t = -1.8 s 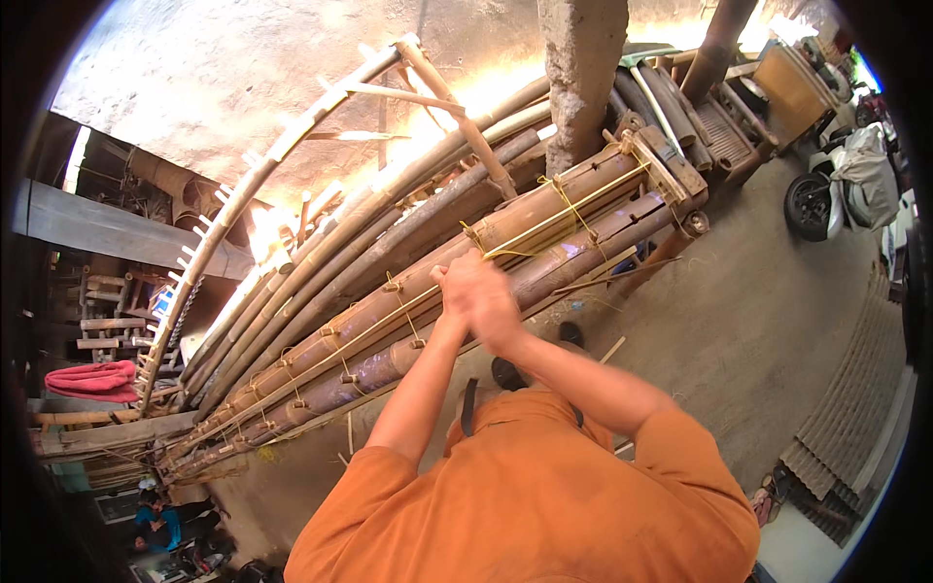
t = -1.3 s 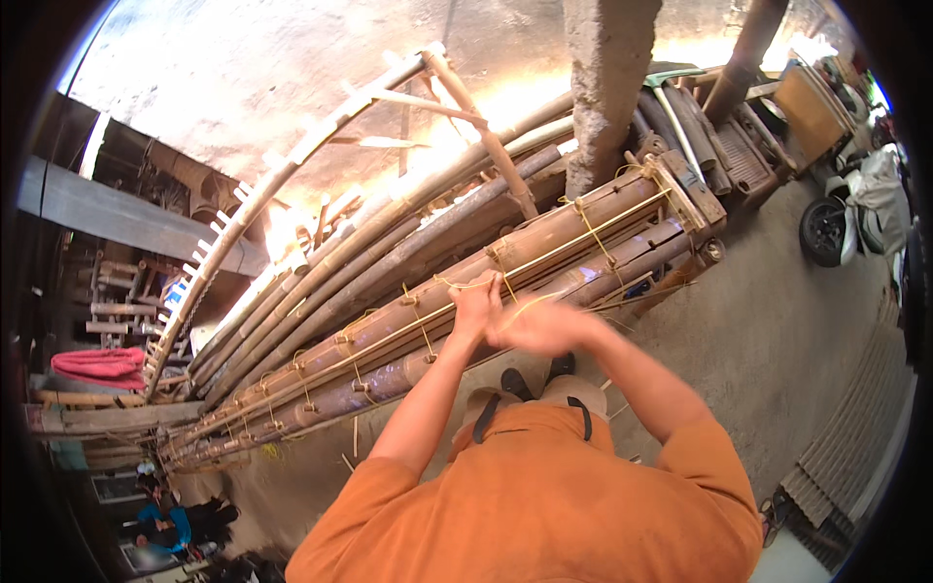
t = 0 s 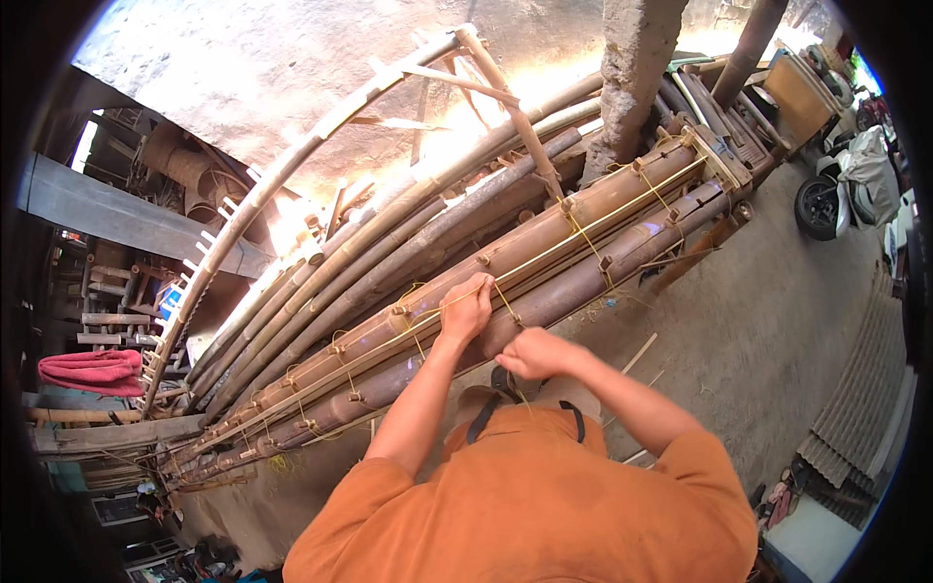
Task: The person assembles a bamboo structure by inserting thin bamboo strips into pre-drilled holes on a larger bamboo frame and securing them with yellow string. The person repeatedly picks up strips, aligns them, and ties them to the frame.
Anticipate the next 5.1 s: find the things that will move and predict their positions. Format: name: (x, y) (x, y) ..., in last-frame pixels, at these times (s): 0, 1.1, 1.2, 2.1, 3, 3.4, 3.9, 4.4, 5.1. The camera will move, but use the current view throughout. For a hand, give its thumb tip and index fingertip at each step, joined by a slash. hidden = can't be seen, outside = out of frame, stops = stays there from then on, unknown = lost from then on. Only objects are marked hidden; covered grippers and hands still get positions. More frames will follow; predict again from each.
thin bamboo strip: (466, 300) (427, 325) (427, 326) (397, 334) (387, 346) (345, 366) (339, 375) (328, 380) (312, 385)
yellow string: (506, 303) (341, 375) stops
yellow string: (417, 343) (408, 341) (413, 348) (298, 402) stops
yellow string: (347, 375) (347, 375) (347, 375) (350, 357) (371, 356) (306, 390) (315, 404) (317, 393) hidden
yellow string: hidden (293, 412) (293, 412) (293, 412) (293, 412) (293, 412) (293, 412) (293, 412) (242, 415)
left hand: (487, 279)/(487, 281) (412, 332)/(419, 328) (411, 334)/(417, 330) (367, 361)/(365, 351) (336, 303)/(339, 296) (317, 396)/(315, 383) (302, 391)/(308, 387) (269, 355)/(272, 343) (272, 411)/(279, 410)
right hand: (493, 360)/(517, 364) (383, 360)/(395, 366) (389, 399)/(406, 399) (293, 379)/(299, 386) (346, 452)/(343, 439) (261, 411)/(266, 420) (298, 451)/(317, 452) (284, 467)/(290, 467) (227, 416)/(240, 425)

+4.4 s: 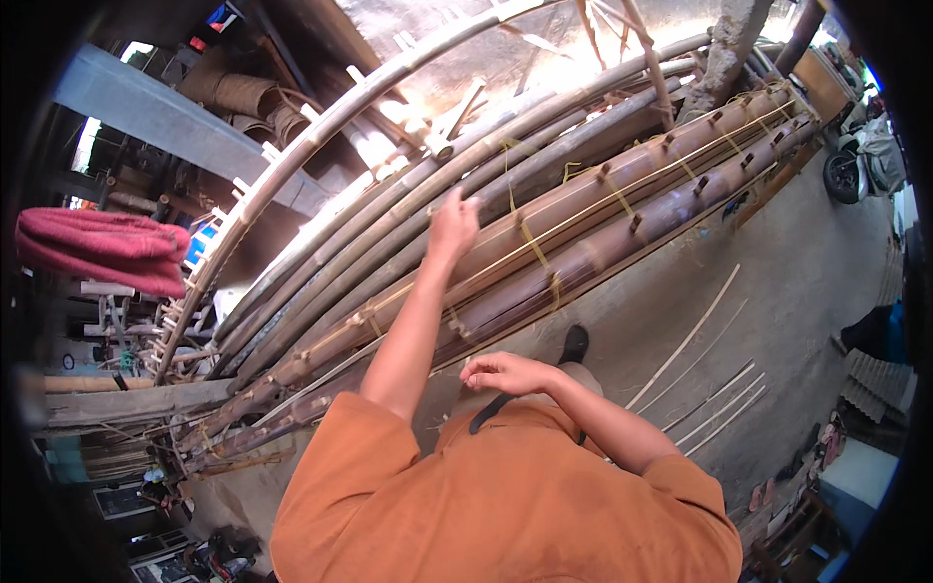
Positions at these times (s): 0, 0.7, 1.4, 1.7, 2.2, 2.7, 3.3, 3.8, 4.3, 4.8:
thin bamboo strip: (561, 226) (524, 242) (509, 262) (503, 262) (499, 266) (499, 261) (435, 302) (427, 308) (466, 279) (419, 312)
yellow string: (453, 315) (412, 289) (448, 300) stops
yellow string: (387, 340) (387, 340) (401, 339) (381, 321) (397, 353) (387, 329) (356, 312) stops
left hand: (467, 198)/(462, 190) (438, 297)/(441, 300) (392, 288)/(391, 299) (397, 337)/(393, 328) (382, 332)/(387, 332) (363, 268)/(360, 260) (279, 400)/(271, 389) (237, 318)/(232, 310) (359, 225)/(374, 227) (245, 398)/(238, 389)
right hand: (472, 375)/(470, 380) (394, 283)/(410, 304) (400, 408)/(399, 414) (313, 367)/(328, 376) (383, 418)/(402, 418) (389, 413)/(399, 411) (375, 352)/(374, 350) (371, 352)/(378, 351) (364, 351)/(362, 346) (363, 356)/(366, 353)

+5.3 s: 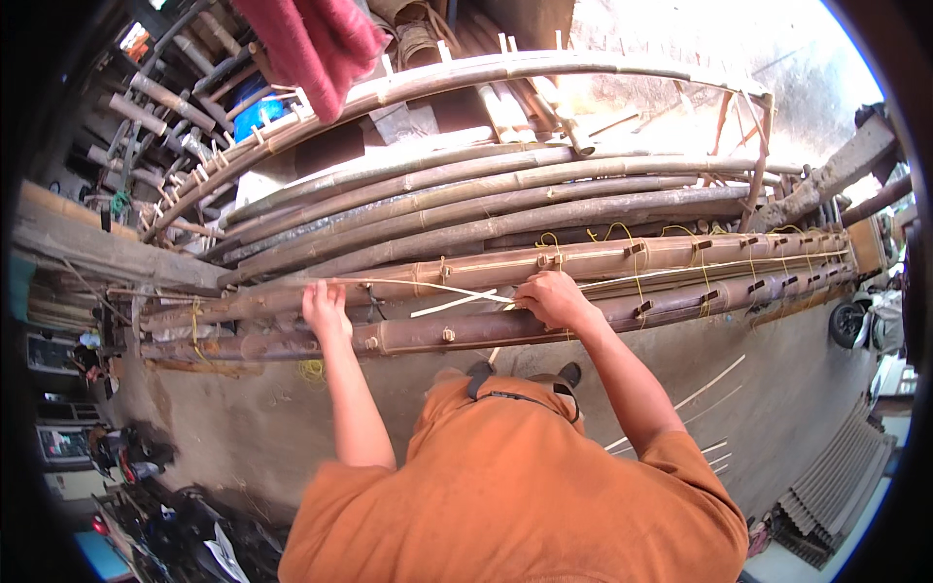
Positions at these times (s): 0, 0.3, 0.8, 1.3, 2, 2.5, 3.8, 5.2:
thin bamboo strip: (627, 277) (625, 285) (634, 286) (600, 290) (612, 204) (612, 204) (612, 204) hidden
thin bamboo strip: (690, 398) (690, 398) (690, 398) (690, 398) (690, 398) (685, 426) (853, 346) (820, 261)
left hand: (321, 285)/(309, 281) (291, 346)/(294, 338) (695, 387)/(676, 353) (295, 322)/(305, 316) (489, 135)/(490, 112) (641, 443)/(644, 430) (760, 386)/(761, 372) (827, 256)/(822, 251)
right hand: (522, 303)/(522, 302) (523, 302)/(523, 300) (528, 299)/(529, 298) (525, 298)/(528, 298) (601, 341)/(599, 333) (610, 448)/(607, 450) (831, 358)/(831, 355) (844, 284)/(843, 281)

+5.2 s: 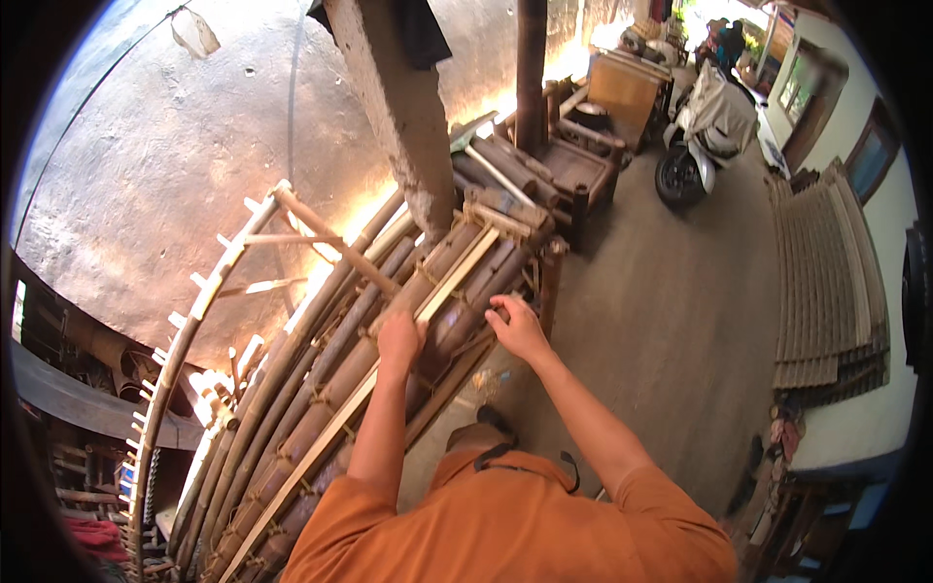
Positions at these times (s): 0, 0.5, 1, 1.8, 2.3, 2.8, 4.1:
thin bamboo strip: (376, 376) (369, 350) (378, 305) (367, 334) (353, 347) (358, 353) (437, 271)
yellow string: hidden (486, 217) (486, 217) (486, 217) (486, 217) (486, 217) (503, 245)
yellow string: (442, 286) (442, 286) (442, 286) (433, 280) (416, 267) (416, 256) (438, 296)
left hand: (423, 315)/(414, 316) (427, 325)/(423, 322) (425, 310)/(423, 309) (445, 291)/(444, 299) (445, 287)/(437, 287) (443, 288)/(442, 292) (492, 253)/(481, 241)
right hand: (490, 310)/(496, 297) (473, 249)/(480, 247) (510, 359)/(508, 350) (394, 245)/(404, 266) (396, 236)/(405, 253) (395, 216)/(406, 231) (543, 265)/(536, 263)

